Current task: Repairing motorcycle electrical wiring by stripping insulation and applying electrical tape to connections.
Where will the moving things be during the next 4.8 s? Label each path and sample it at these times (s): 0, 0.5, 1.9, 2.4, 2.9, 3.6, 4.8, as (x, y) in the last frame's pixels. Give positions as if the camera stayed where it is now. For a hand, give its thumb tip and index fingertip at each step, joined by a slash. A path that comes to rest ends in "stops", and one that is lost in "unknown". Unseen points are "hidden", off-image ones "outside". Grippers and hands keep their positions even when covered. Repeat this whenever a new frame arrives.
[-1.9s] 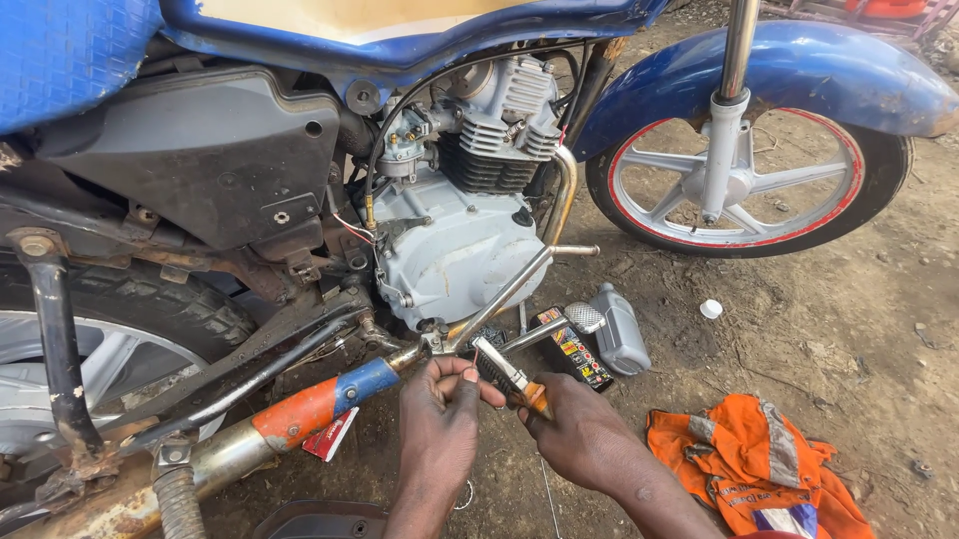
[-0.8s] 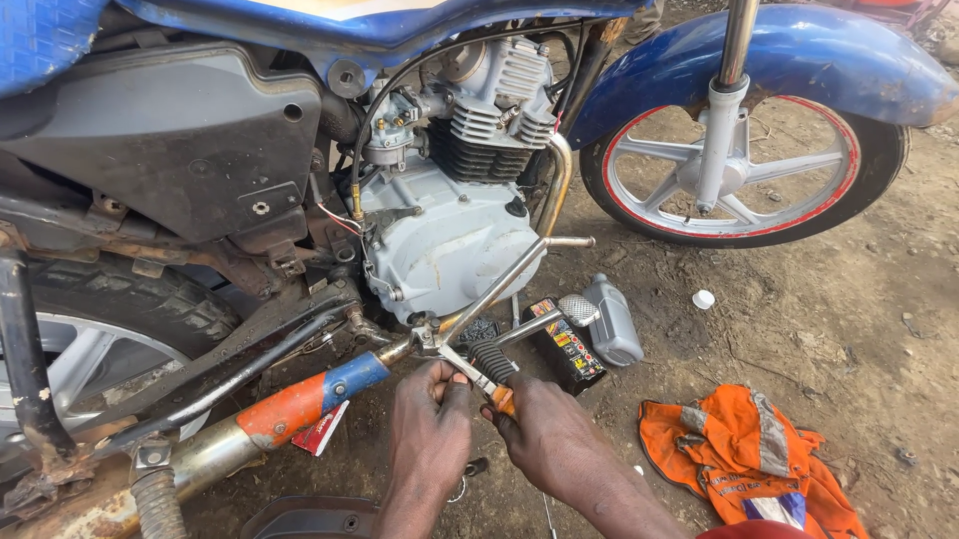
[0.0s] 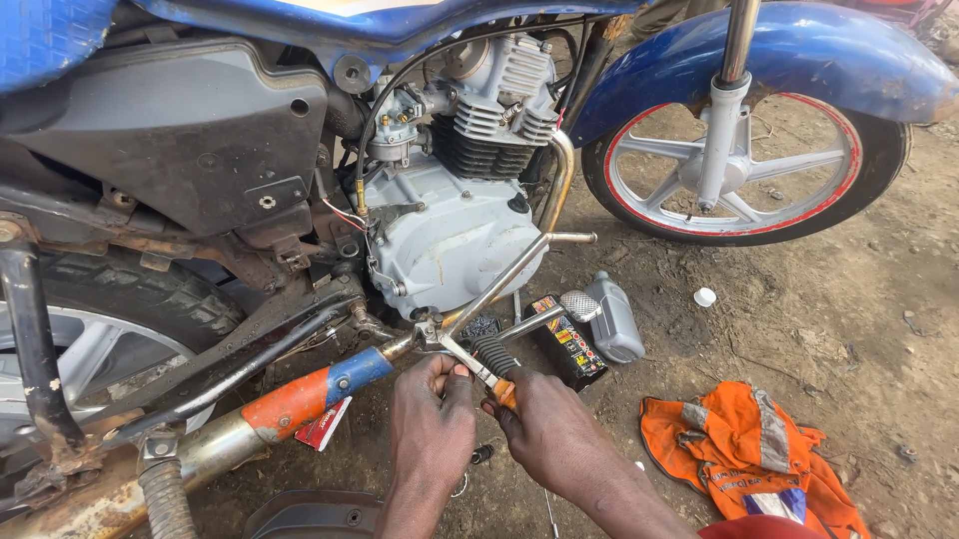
orange-handled pliers: (493, 383) (500, 381) (514, 342) (470, 388) (434, 427) (397, 191) (422, 210)
black-sleeved wire bundle: (450, 371) (454, 367) (444, 352) (383, 279) (351, 243) (383, 291) (392, 291)
left hand: (459, 370)/(475, 391) (463, 366)/(477, 391) (451, 292)/(468, 303) (374, 257)/(389, 255) (358, 238)/(342, 225) (360, 221)/(363, 210) (377, 222)/(383, 219)
right hand: (497, 409)/(510, 405) (484, 404)/(505, 404) (490, 354)/(487, 356) unknown

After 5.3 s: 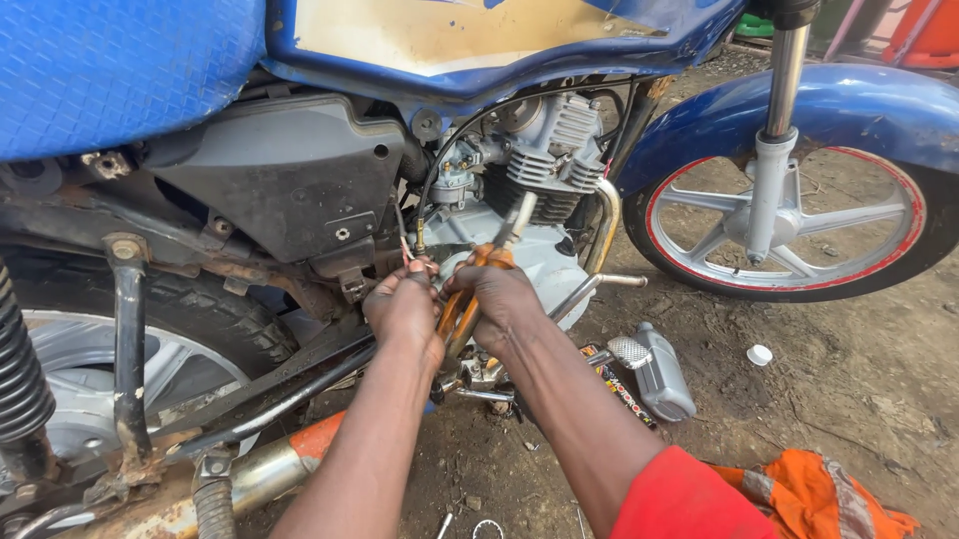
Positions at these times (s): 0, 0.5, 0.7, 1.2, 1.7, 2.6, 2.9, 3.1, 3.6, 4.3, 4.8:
orange-handled pliers: (491, 259) (476, 250) (480, 249) (478, 335) hidden hidden hidden hidden hidden hidden hidden
black-sleeved wire bundle: (436, 296) (444, 305) (444, 321) (427, 327) (421, 320) (415, 332) (418, 297) (427, 325) stops
left hand: (414, 263)/(429, 262) (439, 255)/(443, 253) (434, 259)/(443, 258) (430, 260)/(436, 252) (416, 272)/(444, 261) (424, 314)/(443, 279) (433, 282)/(435, 280) (413, 268)/(424, 272) (414, 255)/(413, 262) (424, 259)/(427, 257) (425, 257)/(428, 256)
right hand: (449, 286)/(468, 266) (443, 274)/(448, 260) (443, 274)/(451, 260) (463, 365)/(458, 357) (461, 448)/(454, 439) (430, 294)/(423, 286) (443, 276)/(444, 275) (441, 257)/(430, 257) (420, 271)/(418, 240) (442, 269)/(425, 246) (448, 265)/(428, 244)

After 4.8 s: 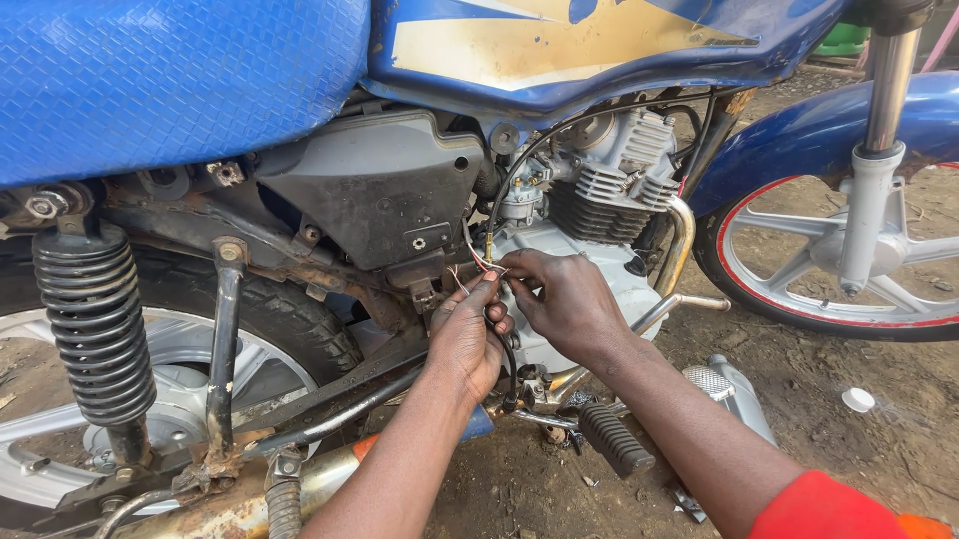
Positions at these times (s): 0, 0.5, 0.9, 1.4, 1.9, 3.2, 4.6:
black-sleeved wire bundle: (502, 338) (504, 342) (503, 347) (506, 349) (509, 357) (492, 358) (498, 353)
left hand: (499, 274)/(501, 274) (496, 273)/(497, 277) (500, 279)/(506, 273) (503, 283)/(506, 273) (504, 292)/(504, 288) (492, 300)/(493, 280) (485, 316)/(489, 310)
right hand: (523, 282)/(503, 261) (513, 269)/(502, 271) (518, 280)/(515, 288) (519, 283)/(504, 273) (508, 289)/(511, 295) (516, 295)/(503, 290) (506, 290)/(514, 291)

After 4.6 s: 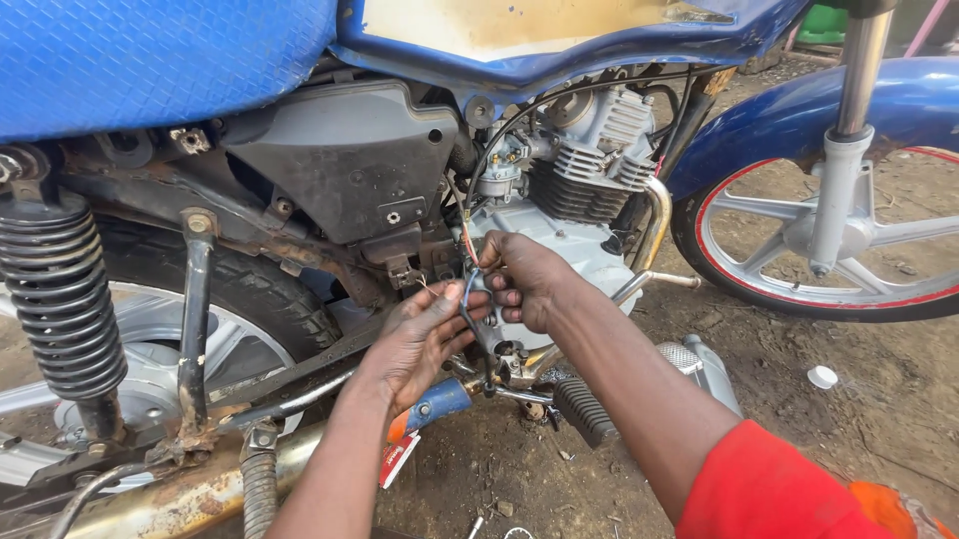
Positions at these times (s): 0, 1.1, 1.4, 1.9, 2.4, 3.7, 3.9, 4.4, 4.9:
black-sleeved wire bundle: (474, 326) (459, 331) (464, 333) (464, 338) (469, 340) (473, 349) (470, 349) (465, 348) (474, 335)
left hand: (461, 290)/(466, 285) (471, 264)/(469, 268) (467, 266)/(471, 268) (468, 268)/(469, 271) (474, 268)/(477, 269) (481, 267)/(479, 266) (478, 267)/(482, 269) stops
right hand: (482, 265)/(490, 266) (473, 278)/(477, 281) (482, 274)/(482, 275) (482, 277)/(481, 275) (486, 266)/(487, 269) (492, 273)/(483, 274) (500, 275)/(493, 276) (492, 275)/(475, 264) (492, 259)/(481, 263)

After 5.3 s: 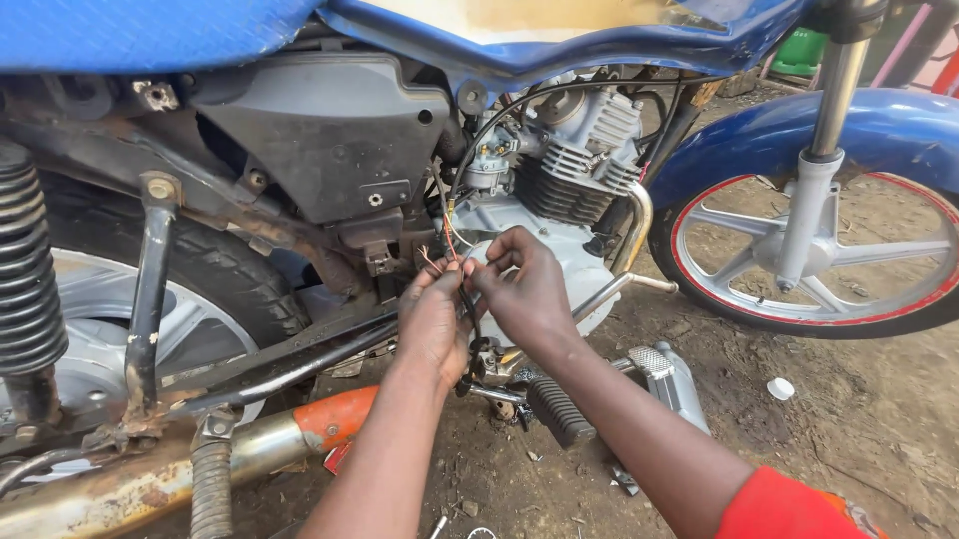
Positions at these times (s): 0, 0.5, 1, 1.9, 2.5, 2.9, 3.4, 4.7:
black electrical tape: (625, 481) (625, 481) (625, 481) (625, 481) (636, 487) (552, 283) (474, 252) (482, 247)
left hand: (461, 264)/(460, 259) (447, 280)/(449, 237) (448, 254)/(447, 245) (453, 261)/(455, 247) (450, 262)/(452, 257) (458, 274)/(454, 261) (473, 264)/(466, 258) (455, 275)/(457, 276)
right hand: (472, 262)/(486, 258) (471, 289)/(452, 277) (481, 291)/(455, 269) (657, 474)/(656, 488) (620, 491)/(652, 468) (569, 295)/(588, 288) (485, 263)/(473, 243) (491, 270)/(492, 255)

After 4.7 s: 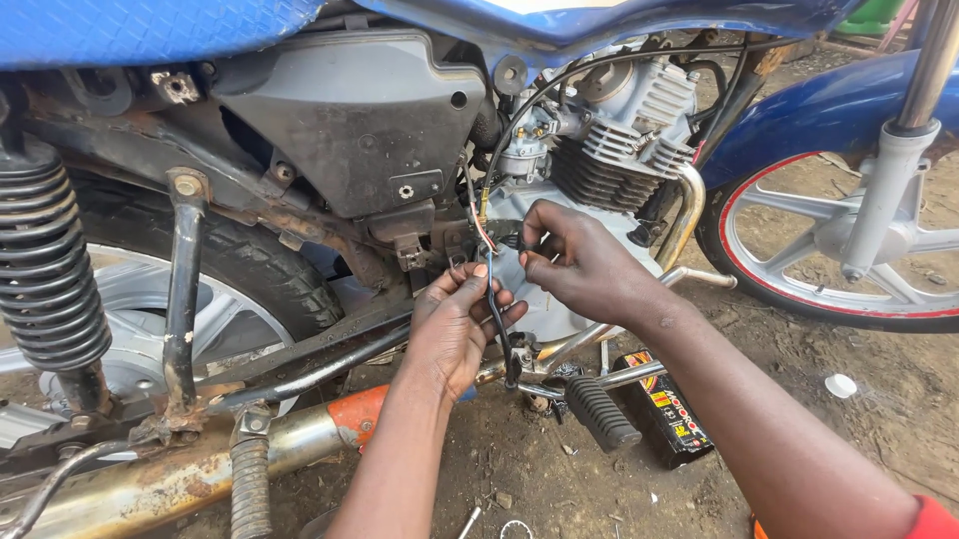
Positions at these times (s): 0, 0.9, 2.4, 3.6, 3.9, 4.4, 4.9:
black-sleeved wire bundle: (499, 320) (500, 302) (481, 276) (475, 273) (475, 273) (488, 274) (477, 276)
black electrical tape: (517, 243) (505, 245) (503, 232) (506, 249) (517, 263) (517, 249) (503, 228)
left hand: (487, 271)/(489, 271) (493, 255)/(498, 253) (502, 251)/(504, 247) (488, 249)/(493, 251) (482, 256)/(492, 256) (499, 250)/(499, 250) (493, 259)/(503, 247)
right hand: (526, 266)/(527, 250) (519, 253)/(511, 248) (511, 190)/(521, 185) (519, 261)/(510, 230) (535, 273)/(517, 253) (519, 265)/(513, 236) (501, 213)/(500, 205)

